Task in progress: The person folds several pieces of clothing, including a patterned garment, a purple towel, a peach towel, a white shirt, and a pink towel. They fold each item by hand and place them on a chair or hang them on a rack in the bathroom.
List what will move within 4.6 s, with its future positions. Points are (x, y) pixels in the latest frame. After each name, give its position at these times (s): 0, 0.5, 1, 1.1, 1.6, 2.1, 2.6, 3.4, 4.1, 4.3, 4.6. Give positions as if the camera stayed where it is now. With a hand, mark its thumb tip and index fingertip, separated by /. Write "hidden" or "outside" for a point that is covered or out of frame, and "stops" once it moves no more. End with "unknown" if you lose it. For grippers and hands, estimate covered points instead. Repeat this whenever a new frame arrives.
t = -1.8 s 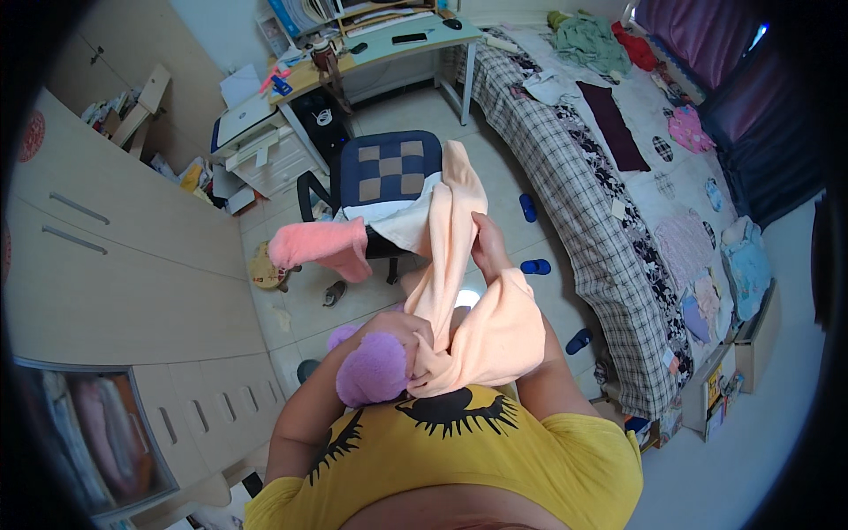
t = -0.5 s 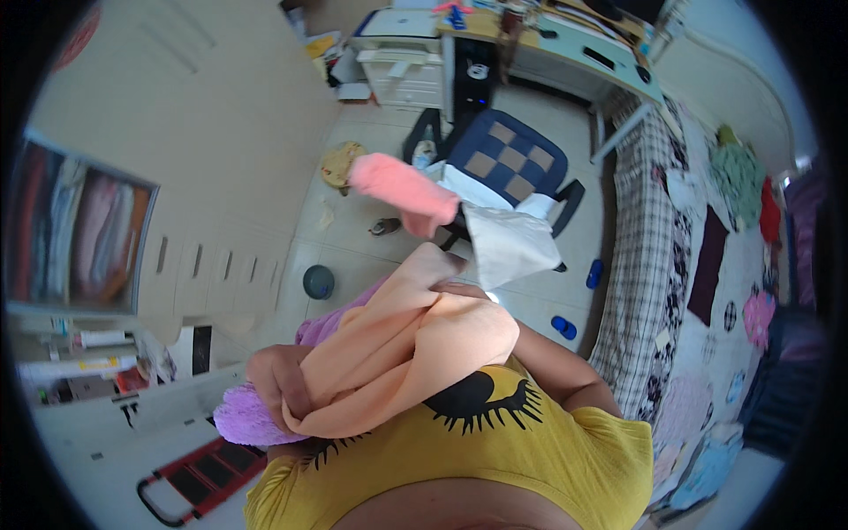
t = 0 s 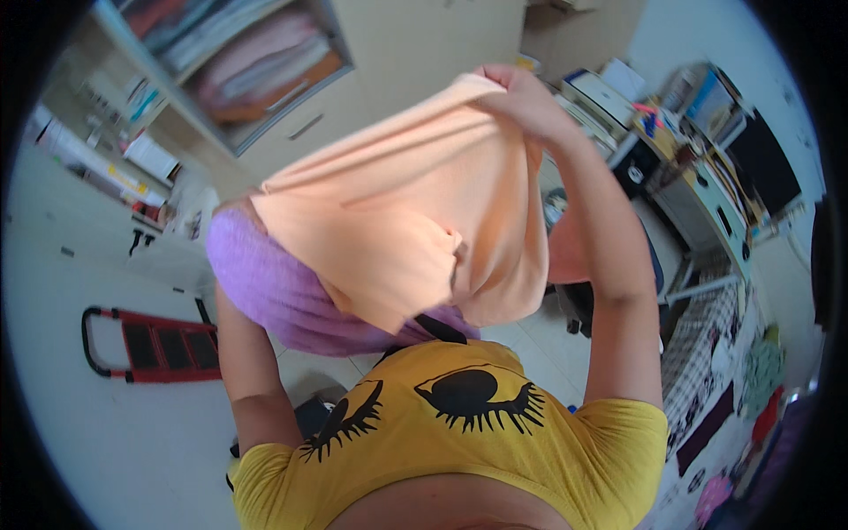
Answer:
peach towel: (417, 205) (252, 174) (165, 201) (157, 214) (148, 232) (91, 257) (85, 258) (79, 237) (89, 244) (90, 239) (89, 233)
purple fleece robe: (285, 298) (215, 305) (180, 315) (181, 316) (165, 344) (87, 316) (84, 291) (73, 256) (83, 260) stops
left hand: (263, 212)/(264, 217) (169, 257)/(166, 257) (132, 289)/(131, 290) (133, 296)/(133, 297) (117, 328)/(121, 327) (59, 294)/(59, 286) (61, 256)/(63, 248) (53, 223)/(55, 216) (59, 224)/(63, 213) (62, 227)/(64, 214) (62, 235)/(62, 218)
right hand: (466, 99)/(464, 94) (251, 83)/(256, 63) (129, 119)/(132, 124) (116, 135)/(119, 141) (92, 165)/(92, 173) (53, 239)/(55, 247) (55, 239)/(58, 244) (56, 213)/(57, 210) (77, 235)/(74, 220) (94, 236)/(93, 224) (103, 210)/(97, 201)

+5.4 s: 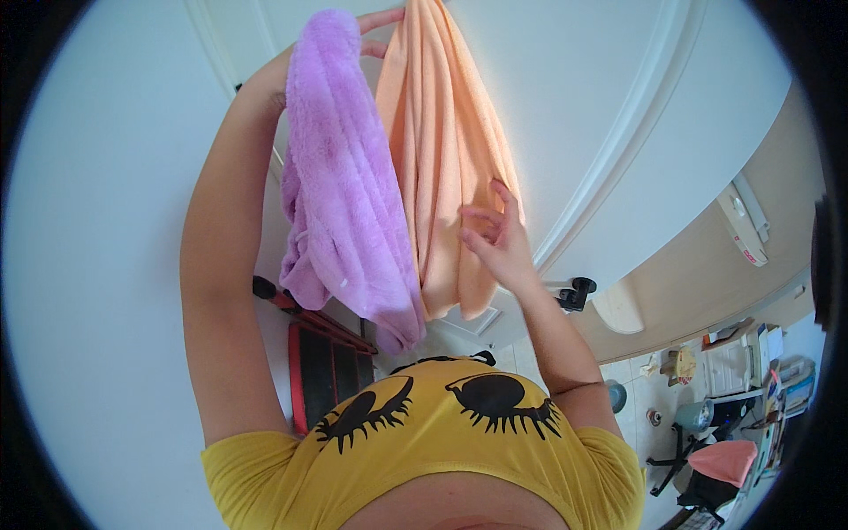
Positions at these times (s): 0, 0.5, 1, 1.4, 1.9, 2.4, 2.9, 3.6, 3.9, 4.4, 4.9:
purple fleece robe: (344, 185) (345, 178) (343, 183) (340, 191) (318, 223) (357, 236) (405, 259) (401, 125) (404, 137) (410, 135) (430, 158)
left hand: (354, 81)/(410, 15) (407, 56)/(414, 8) (387, 69)/(410, 9) (354, 74)/(372, 19) (301, 72)/(299, 42) (313, 57)/(323, 37) (332, 56)/(336, 29) outside outside (383, 166)/(397, 161) (373, 208)/(377, 201)
right hand: (463, 231)/(485, 190) (421, 217)/(435, 206) (418, 209)/(425, 203) (448, 236)/(449, 232) (493, 343)/(494, 340) (599, 379)/(604, 379) (550, 339)/(558, 220) outside (457, 27)/(463, 45) (470, 180)/(456, 170) (502, 227)/(504, 209)

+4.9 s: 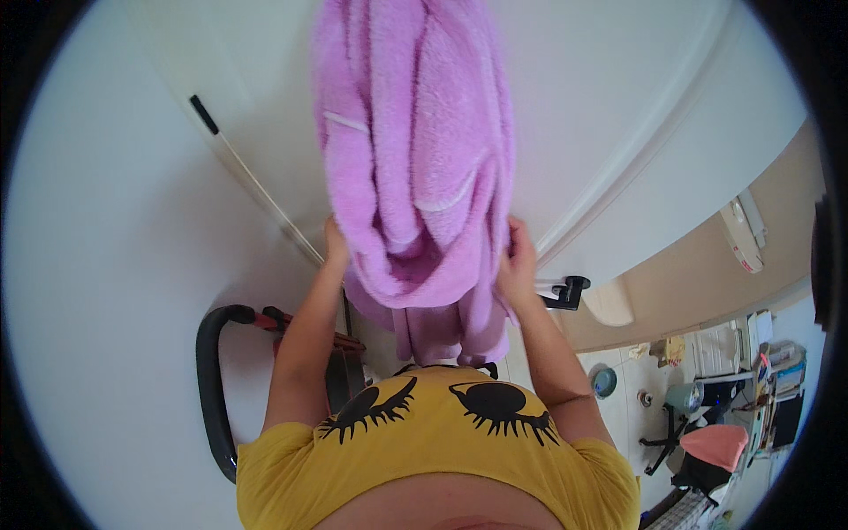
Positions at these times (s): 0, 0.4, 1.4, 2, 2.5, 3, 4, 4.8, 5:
purple fleece robe: (417, 166) (381, 283) (381, 283) (381, 283) (381, 283) (381, 283) (381, 283) hidden hidden
white door with black handle: (550, 139) (550, 139) (541, 197) (532, 311) (467, 396) (448, 461) (560, 510) hidden hidden
left hand: (356, 214)/(359, 205) (368, 315)/(361, 307) (469, 482)/(465, 483) (506, 518)/(504, 517) (526, 508)/(523, 509) (564, 472)/(560, 473) (638, 474)/(637, 473) (686, 473)/(687, 473) (724, 466)/(727, 466)
right hand: (497, 238)/(499, 218) (513, 309)/(512, 287) (529, 319)/(527, 292) (488, 412)/(473, 399) (445, 464)/(428, 458) (428, 482)/(404, 475) (600, 515)/(592, 522) outside (680, 514)/(676, 517)

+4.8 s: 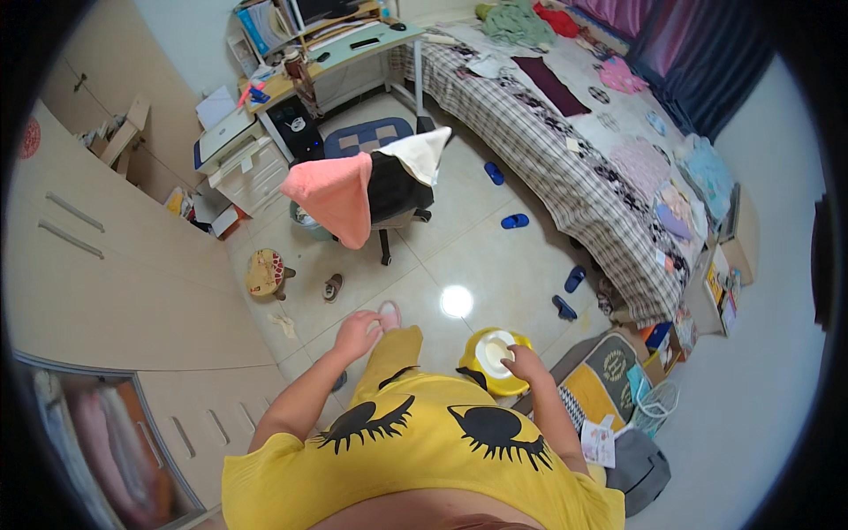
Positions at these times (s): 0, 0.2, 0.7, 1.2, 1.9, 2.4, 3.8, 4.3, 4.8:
white buttoned shirt: (421, 154) (421, 154) (412, 150) (409, 109) (426, 26) (447, 39) (407, 152) (318, 154) (330, 191)
left hand: (380, 331)/(381, 321) (349, 243)/(349, 231) (372, 184)/(375, 166) (379, 127)/(386, 117) (430, 97)/(413, 70) (361, 60)/(370, 47) (386, 150)/(391, 145) (277, 115)/(287, 111) (275, 177)/(279, 173)
right hand: (504, 363)/(511, 350) (464, 269)/(472, 258) (439, 150)/(442, 162) (423, 84)/(420, 92) outside (539, 1)/outside (502, 132)/(487, 132) (364, 193)/(363, 191) (400, 187)/(409, 183)

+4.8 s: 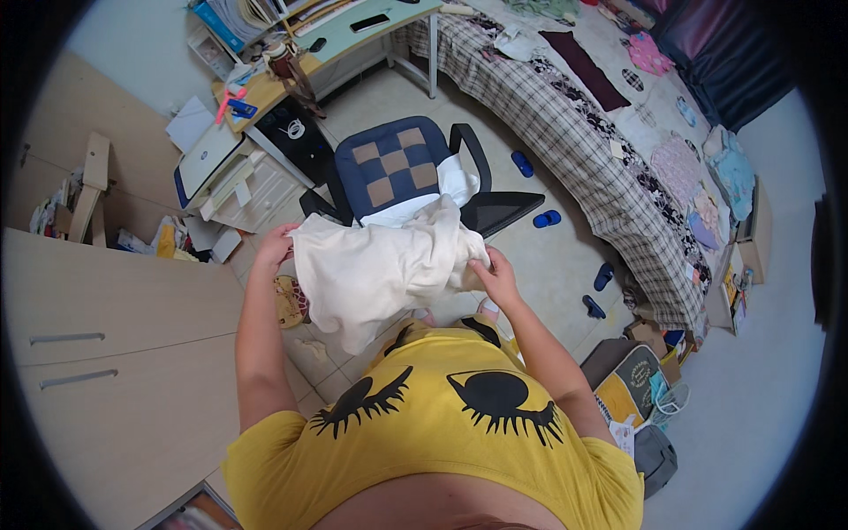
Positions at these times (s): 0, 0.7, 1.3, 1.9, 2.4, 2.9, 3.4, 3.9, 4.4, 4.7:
white buttoned shirt: (384, 272) (442, 266) (436, 267) (444, 269) (424, 263) (434, 268) (442, 267) (424, 234) (522, 356) (603, 330)
left hand: (299, 237)/(301, 228) (386, 238)/(387, 239) (405, 244)/(402, 242) (418, 237)/(415, 234) (403, 241)/(404, 239) (401, 237)/(399, 233) (430, 227)/(422, 236) (344, 158)/(341, 153) (345, 501)/(333, 495) (591, 359)/(576, 360)
right hand: (473, 264)/(480, 253) (549, 240)/(533, 242) (517, 270)/(521, 257) (458, 274)/(458, 262) (397, 300)/(393, 292) (574, 272)/(573, 265) (533, 241)/(553, 222) (533, 208)/(532, 210) (652, 254)/(629, 247) (624, 289)/(606, 294)

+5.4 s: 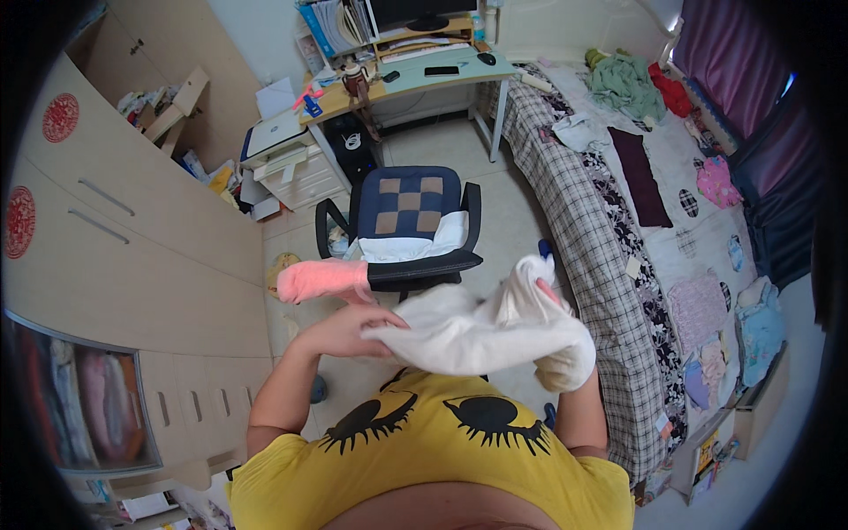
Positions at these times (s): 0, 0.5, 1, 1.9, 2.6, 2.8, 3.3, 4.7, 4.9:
white buttoned shirt: (484, 331) (487, 338) (414, 333) (421, 250) (435, 281) (433, 277) (450, 265) (407, 270) (405, 274)
pink towel: (323, 280) (323, 280) (323, 280) (323, 280) (323, 280) (323, 280) (323, 280) (229, 304) (225, 311)
left hand: (390, 347)/(406, 327) (439, 352)/(471, 307) (383, 364)/(402, 318) (338, 240)/(351, 198) (385, 266)/(376, 264) (382, 261)/(376, 259) (348, 281)/(348, 277) (182, 303)/(179, 295) (177, 317)/(174, 309)
right hand: (538, 296)/(520, 287) (522, 299)/(494, 286) (496, 395)/(489, 393) (525, 212)/(517, 173) (487, 253)/(473, 268) (488, 249)/(477, 257) (545, 226)/(551, 223) (361, 295)/(357, 255) (349, 291)/(342, 254)

